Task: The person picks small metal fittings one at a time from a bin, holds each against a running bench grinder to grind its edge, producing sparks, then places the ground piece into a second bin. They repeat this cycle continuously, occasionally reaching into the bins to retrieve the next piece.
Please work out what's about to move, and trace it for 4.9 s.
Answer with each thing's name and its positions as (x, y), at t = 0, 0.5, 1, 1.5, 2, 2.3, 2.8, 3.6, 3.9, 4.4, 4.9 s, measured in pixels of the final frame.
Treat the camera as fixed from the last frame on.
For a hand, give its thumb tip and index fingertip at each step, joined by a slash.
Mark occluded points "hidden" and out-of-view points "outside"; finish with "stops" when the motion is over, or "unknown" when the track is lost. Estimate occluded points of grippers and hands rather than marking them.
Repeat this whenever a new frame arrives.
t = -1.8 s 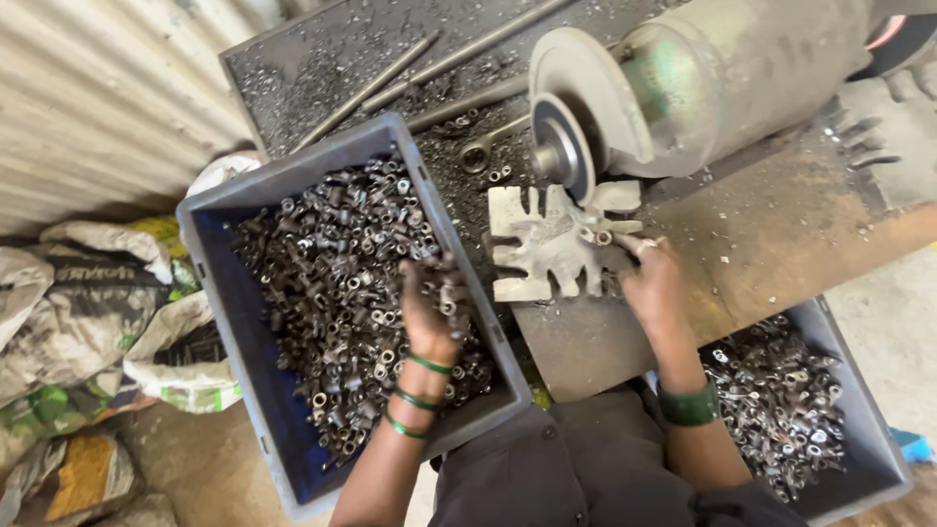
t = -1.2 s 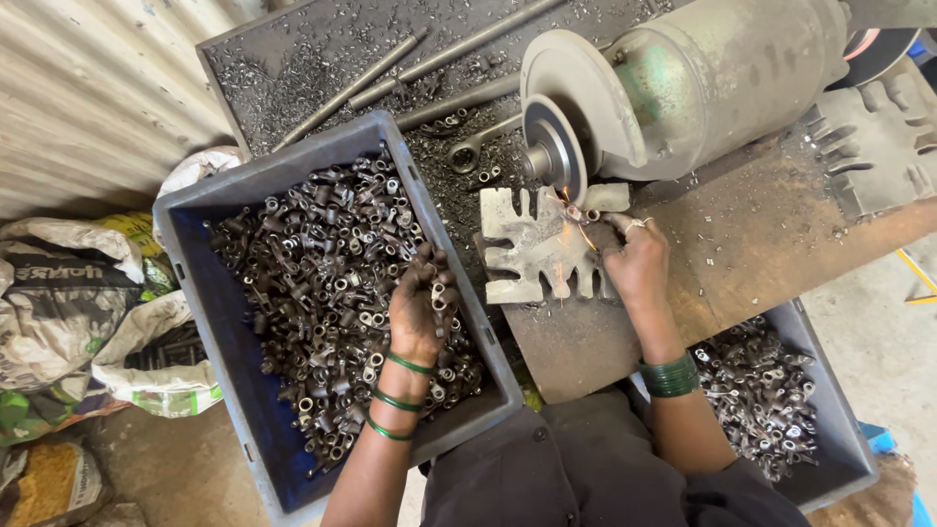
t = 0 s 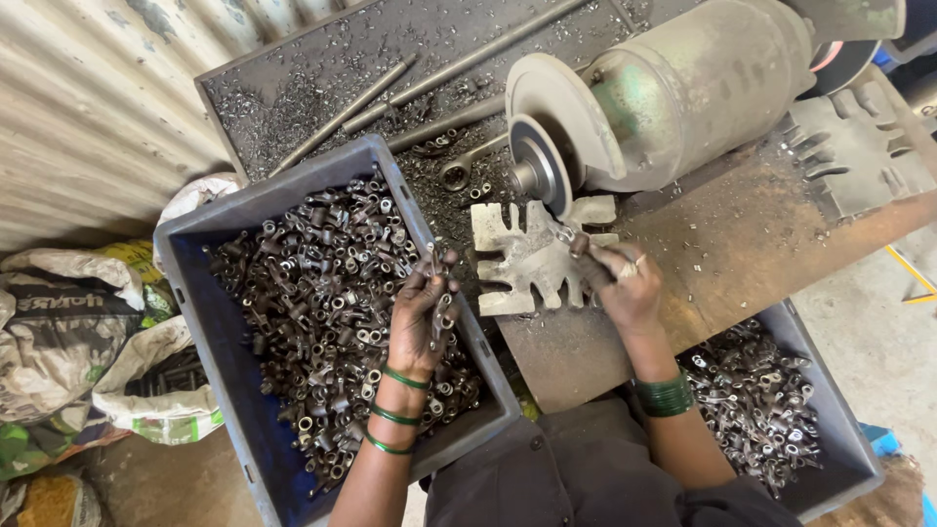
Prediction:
small metal fitting: (567, 236) (568, 228) (732, 330) hidden hidden hidden hidden hidden hidden hidden hidden
small metal fitting: (432, 258) (445, 254) (422, 303) (429, 316) (488, 329) (508, 317) (537, 290) (567, 229) (561, 226) (559, 223) (568, 242)
left hand: (436, 279)/(438, 256) (439, 283)/(441, 258) (410, 320)/(408, 299) (417, 333)/(409, 314) (485, 348)/(473, 332) (506, 336)/(492, 323) (493, 314)/(488, 293) (409, 282)/(412, 267) (409, 282)/(413, 268) (414, 281)/(415, 271) (410, 283)/(406, 271)
right hand: (579, 255)/(592, 248) (575, 246)/(588, 235) (699, 352)/(703, 334) (591, 353)/(597, 343) (532, 345)/(529, 319) (535, 333)/(530, 311) (550, 309)/(556, 286) (576, 245)/(588, 225) (572, 240)/(582, 223) (569, 236)/(580, 222) (566, 254)/(579, 249)

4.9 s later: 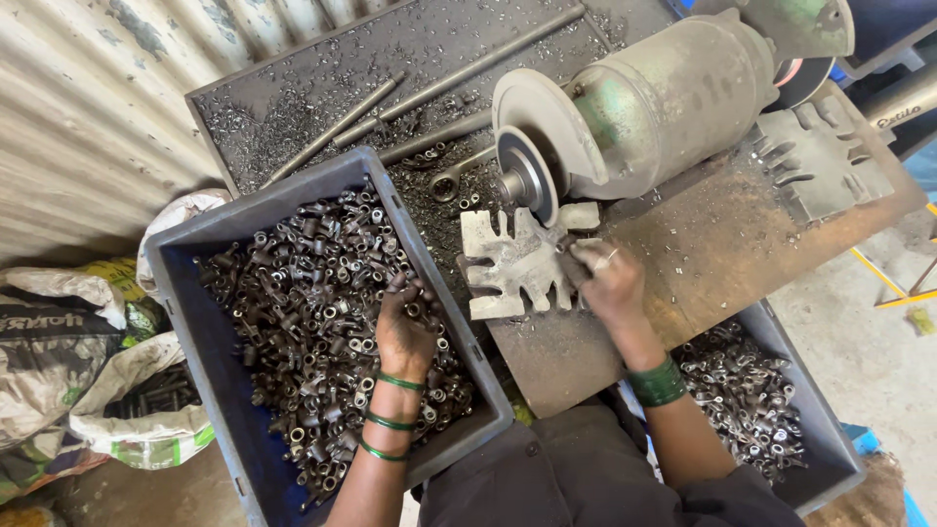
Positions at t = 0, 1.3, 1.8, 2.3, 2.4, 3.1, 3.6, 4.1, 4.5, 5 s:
small metal fitting: (414, 300) (504, 286) hidden hidden hidden hidden hidden hidden hidden hidden
left hand: (409, 287)/(405, 275) (507, 285)/(503, 273) (509, 431)/(503, 407) (430, 499)/(428, 487) (444, 490)/(442, 474) (532, 369)/(530, 347) (534, 365)/(526, 348) (532, 344)/(538, 336) (563, 353)/(565, 342) (520, 334)/(523, 319)
right hand: (564, 255)/(576, 250) (731, 318)/(734, 310) (518, 405)/(532, 403) (458, 465)/(482, 461) (466, 465)/(500, 448) (529, 371)/(538, 333) (533, 338)/(526, 326) (543, 353)/(551, 334) (567, 362)/(565, 329) (531, 332)/(536, 309)

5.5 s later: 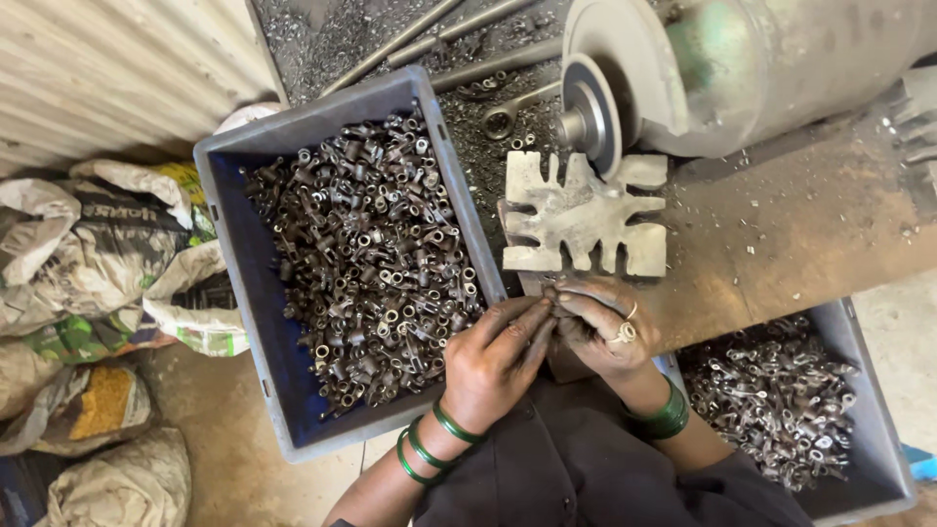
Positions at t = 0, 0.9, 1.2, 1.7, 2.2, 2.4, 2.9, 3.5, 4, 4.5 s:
small metal fitting: hidden hidden hidden hidden hidden (539, 268) (541, 264) (560, 252) (591, 199) (598, 177)
left hand: (548, 328)/(548, 303) (548, 323)/(550, 302) (550, 320)/(546, 298) (565, 299)/(565, 276) (583, 259)/(581, 246) (525, 248)/(529, 228) (552, 262)/(551, 243) (561, 239)/(559, 228) unknown
right hand: (554, 299)/(566, 293) (563, 304)/(575, 299) (562, 294)/(568, 284) (570, 279)/(588, 269) (595, 249)/(601, 239) (584, 262)/(592, 253) (570, 291)/(567, 263) (568, 271)/(573, 246) (601, 219)/(617, 202) (604, 194)/(616, 184)

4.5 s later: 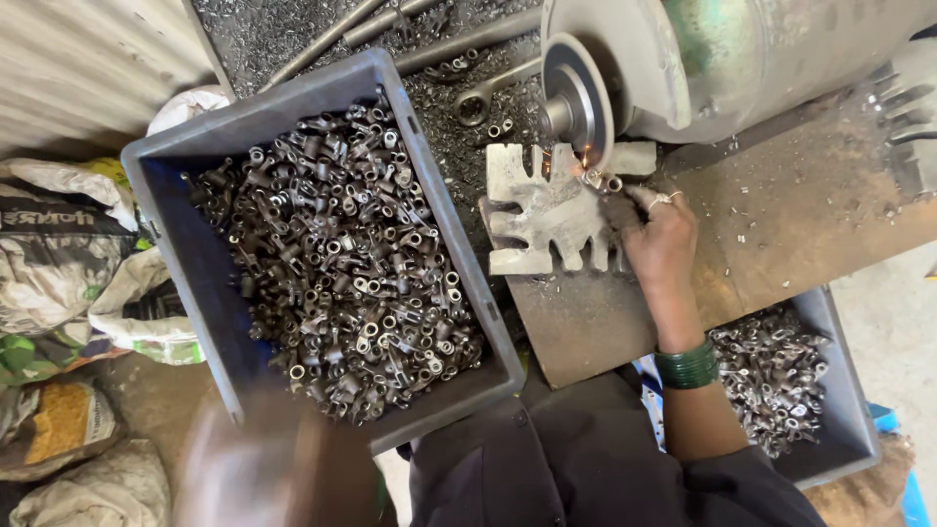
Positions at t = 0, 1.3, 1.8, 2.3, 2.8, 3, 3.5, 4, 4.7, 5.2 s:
small metal fitting: (603, 181) (602, 172) (614, 200) hidden hidden hidden hidden hidden hidden hidden
small metal fitting: hidden hidden (408, 242) (490, 281) (520, 254) (520, 257) (602, 209) (594, 181) (590, 174) (599, 186)
left hand: (348, 346)/(322, 329) (423, 241)/(404, 202) (393, 236)/(403, 213) (470, 253)/(477, 253) (509, 253)/(514, 257) (511, 258)/(516, 261) (333, 216)/(314, 204) (335, 241)/(319, 214) (329, 238)/(314, 215) (330, 240)/(313, 221)
right hand: (610, 201)/(622, 189) (615, 190)/(630, 179) (650, 226)/(651, 216) (614, 292)/(618, 277) (539, 270)/(548, 254) (531, 275)/(538, 247) (610, 232)/(624, 216) (604, 198)/(618, 181) (602, 185)/(616, 174) (603, 205)/(618, 193)

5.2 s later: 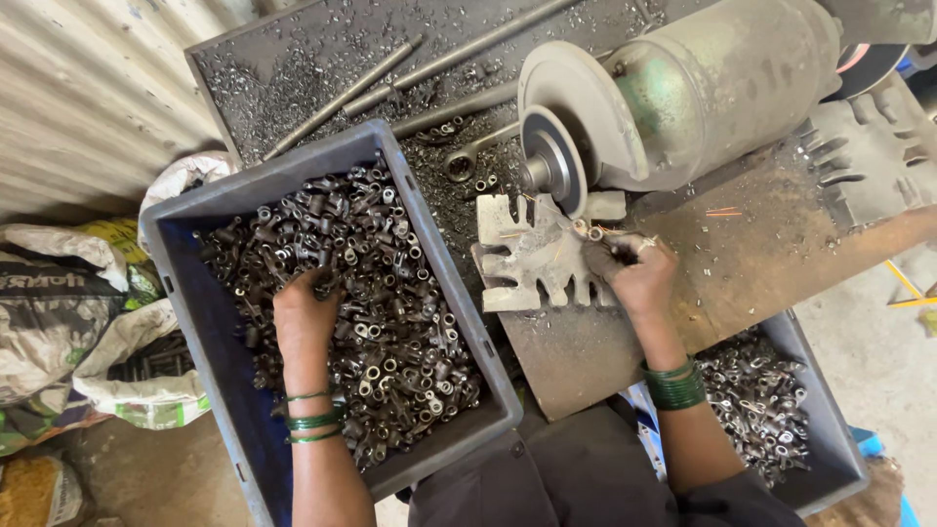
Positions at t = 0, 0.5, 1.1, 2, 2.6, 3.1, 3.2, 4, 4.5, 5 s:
small metal fitting: (589, 230) (575, 229) (617, 243) hidden hidden hidden hidden hidden hidden hidden
small metal fitting: (324, 283) (320, 287) (332, 271) (438, 308) (539, 312) (527, 323) (529, 327) (609, 258) (624, 250) (596, 248)
left hand: (339, 289)/(322, 271) (338, 282)/(325, 274) (329, 280)/(320, 265) (445, 320)/(441, 300) (531, 313)/(529, 306) (520, 338)/(517, 321) (520, 345)/(521, 326) (503, 317)/(498, 281) (517, 311)/(515, 276) (372, 268)/(328, 257)
right hand: (593, 246)/(606, 235) (589, 245)/(599, 231) (630, 263)/(645, 254) (691, 297)/(693, 297) (562, 327)/(564, 299) (549, 337)/(539, 306) (546, 339)/(537, 315) (623, 274)/(621, 252) (646, 272)/(643, 242) (608, 266)/(617, 251)

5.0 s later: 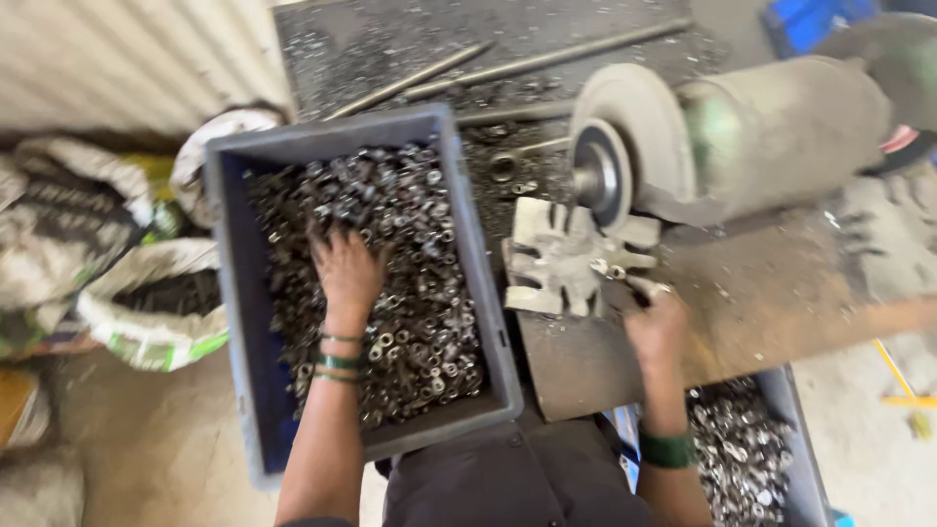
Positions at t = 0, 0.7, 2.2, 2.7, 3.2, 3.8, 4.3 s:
small metal fitting: (609, 269) (604, 239) (596, 236) (599, 248) hidden hidden hidden
small metal fitting: hidden (354, 232) (387, 229) (387, 234) (497, 275) (529, 308) (502, 304)
left hand: (389, 245)/(350, 224) (365, 222)/(350, 215) (388, 238)/(387, 214) (392, 244)/(392, 221) (482, 281)/(490, 265) (518, 302)/(523, 293) (494, 294)/(497, 293)
right hand: (617, 289)/(628, 276) (614, 257)/(625, 243) (600, 253)/(614, 245) (601, 269)/(612, 266) (725, 349)/(733, 339) (549, 331)/(550, 300) (515, 329)/(520, 303)

